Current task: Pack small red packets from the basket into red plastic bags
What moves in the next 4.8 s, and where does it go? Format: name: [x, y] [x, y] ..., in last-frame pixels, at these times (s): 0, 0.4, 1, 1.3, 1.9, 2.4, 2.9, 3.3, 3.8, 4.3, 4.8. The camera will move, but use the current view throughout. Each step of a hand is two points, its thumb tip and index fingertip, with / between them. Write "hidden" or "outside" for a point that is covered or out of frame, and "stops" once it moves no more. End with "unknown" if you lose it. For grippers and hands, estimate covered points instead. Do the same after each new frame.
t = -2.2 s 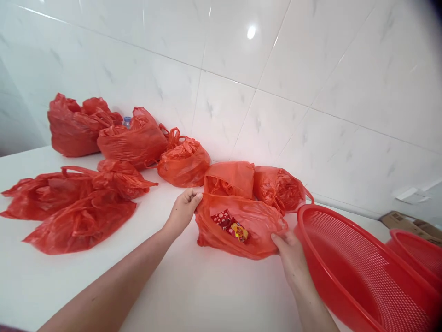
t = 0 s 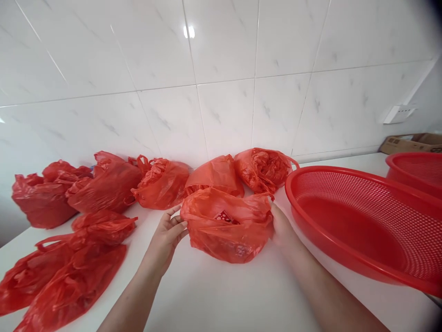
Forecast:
red plastic bag: [228, 226] [227, 233] [227, 229] [226, 226] [224, 231] [229, 229] [223, 232] [225, 236] [221, 235] [222, 238] [226, 241]
left hand: [187, 219]/[182, 206] [208, 212]/[192, 186] [175, 186]/[175, 191] [178, 228]/[166, 214] [206, 242]/[199, 227] [202, 242]/[199, 240] [200, 235]/[199, 227] [205, 226]/[208, 218] [201, 225]/[202, 214] [194, 222]/[200, 212] [205, 230]/[211, 216]
right hand: [266, 197]/[256, 201] [250, 224]/[241, 225] [275, 194]/[260, 192] [272, 202]/[254, 199] [246, 224]/[240, 216] [259, 219]/[245, 215] [249, 224]/[243, 216] [250, 216]/[248, 211] [245, 223]/[235, 209] [248, 217]/[243, 210] [256, 209]/[255, 212]

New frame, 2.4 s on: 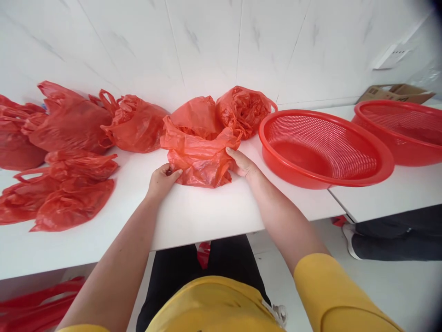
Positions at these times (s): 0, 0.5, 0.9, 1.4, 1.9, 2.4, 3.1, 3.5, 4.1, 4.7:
red plastic bag: [202, 160] [198, 163] [199, 165] [195, 163] [195, 165] [199, 167] [196, 172] [192, 175] [191, 181] [199, 182]
left hand: [180, 172]/[178, 172] [177, 165]/[177, 161] [180, 157]/[183, 152] [177, 157]/[178, 150] [169, 152]/[175, 146] [179, 158]/[185, 149] [178, 158]/[186, 155] [182, 157]/[192, 156] [181, 157]/[186, 167] unknown
right hand: [226, 148]/[217, 148] [219, 154]/[215, 150] [221, 148]/[220, 146] [214, 151]/[208, 144] [219, 149]/[216, 146] [226, 142]/[225, 145] [217, 145]/[224, 156] [203, 154]/[206, 158] [195, 158]/[190, 159] [203, 153]/[212, 168]

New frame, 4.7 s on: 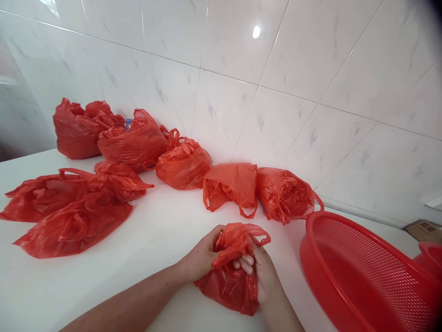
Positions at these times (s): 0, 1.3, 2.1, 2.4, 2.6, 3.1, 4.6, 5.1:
right hand: [247, 236]/[252, 263] [240, 248]/[244, 263] [246, 238]/[242, 249] [245, 246]/[241, 238] [248, 239]/[250, 244] [257, 234]/[249, 251] [247, 243]/[250, 251] [249, 239]/[251, 260]

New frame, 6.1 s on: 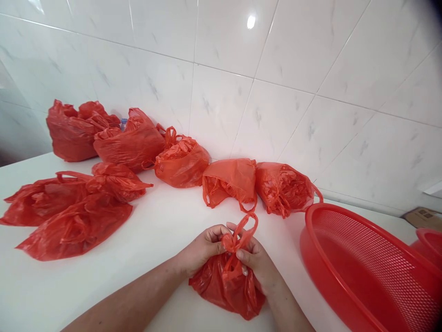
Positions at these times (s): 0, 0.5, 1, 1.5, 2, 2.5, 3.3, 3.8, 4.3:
left hand: [232, 243]/[232, 242] [237, 251]/[241, 252] [227, 232]/[229, 241] [236, 242]/[247, 260] [240, 259]/[240, 248] [232, 236]/[242, 246] [226, 227]/[241, 246] [225, 225]/[240, 230] [224, 226]/[232, 232]
right hand: [238, 251]/[230, 227] [251, 235]/[250, 244] [243, 238]/[235, 223] [236, 251]/[228, 233] [241, 241]/[237, 247] [229, 241]/[234, 261] [241, 236]/[236, 251] [260, 230]/[235, 255] [230, 251]/[227, 230]

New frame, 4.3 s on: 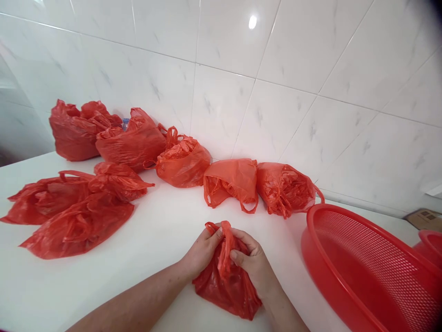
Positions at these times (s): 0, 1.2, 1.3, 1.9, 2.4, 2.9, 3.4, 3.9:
red plastic bag: [226, 279] [226, 279] [226, 279] [233, 275] [240, 265] [246, 267] [245, 278] [197, 214]
left hand: [225, 226]/[233, 231] [226, 227]/[230, 234] [228, 229]/[232, 234] [232, 236]/[242, 234] [221, 236]/[234, 235] [223, 245]/[221, 264] [240, 279]/[253, 248] [181, 213]/[194, 199]
right hand: [232, 251]/[228, 230] [229, 247]/[232, 232] [230, 243]/[233, 234] [246, 238]/[242, 230] [273, 227]/[278, 225] [273, 230]/[277, 227] [239, 243]/[237, 242] [247, 231]/[244, 230]

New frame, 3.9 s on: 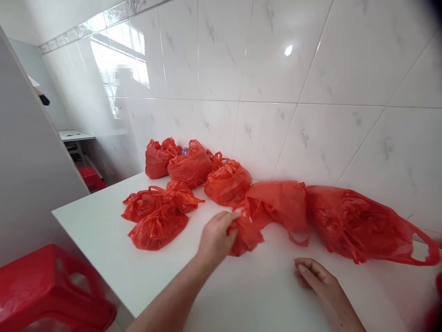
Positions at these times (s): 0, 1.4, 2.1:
left hand: [229, 229]/[241, 217] [275, 267]/[283, 257] [333, 230]/[356, 218]
right hand: [298, 265]/[294, 263] [364, 245]/[376, 232] unknown

